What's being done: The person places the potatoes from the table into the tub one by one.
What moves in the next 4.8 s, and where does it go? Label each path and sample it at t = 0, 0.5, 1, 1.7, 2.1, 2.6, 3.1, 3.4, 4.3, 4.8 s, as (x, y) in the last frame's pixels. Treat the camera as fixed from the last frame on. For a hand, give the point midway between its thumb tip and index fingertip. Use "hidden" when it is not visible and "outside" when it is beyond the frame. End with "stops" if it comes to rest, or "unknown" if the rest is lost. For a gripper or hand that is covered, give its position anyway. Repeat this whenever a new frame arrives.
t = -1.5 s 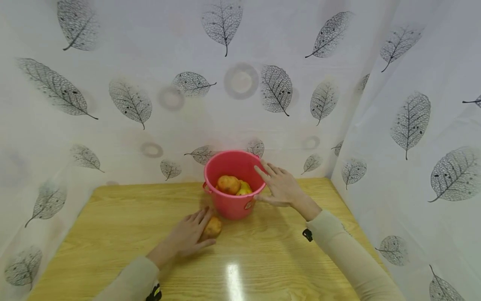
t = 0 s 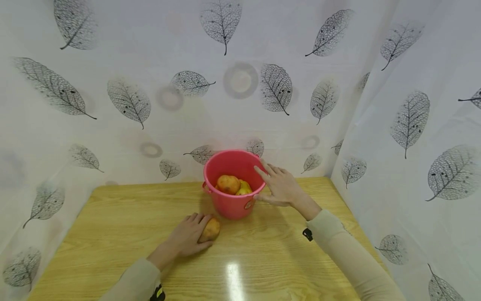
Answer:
yellow-brown potato: (210, 229) (213, 229) (216, 226) (221, 210) (224, 202) (228, 189) (225, 181) (226, 176) (236, 175) (238, 177)
left hand: (212, 229) (216, 228) (220, 225) (225, 210) (229, 202) (232, 189) (229, 180) (230, 176) (239, 176) (241, 177)

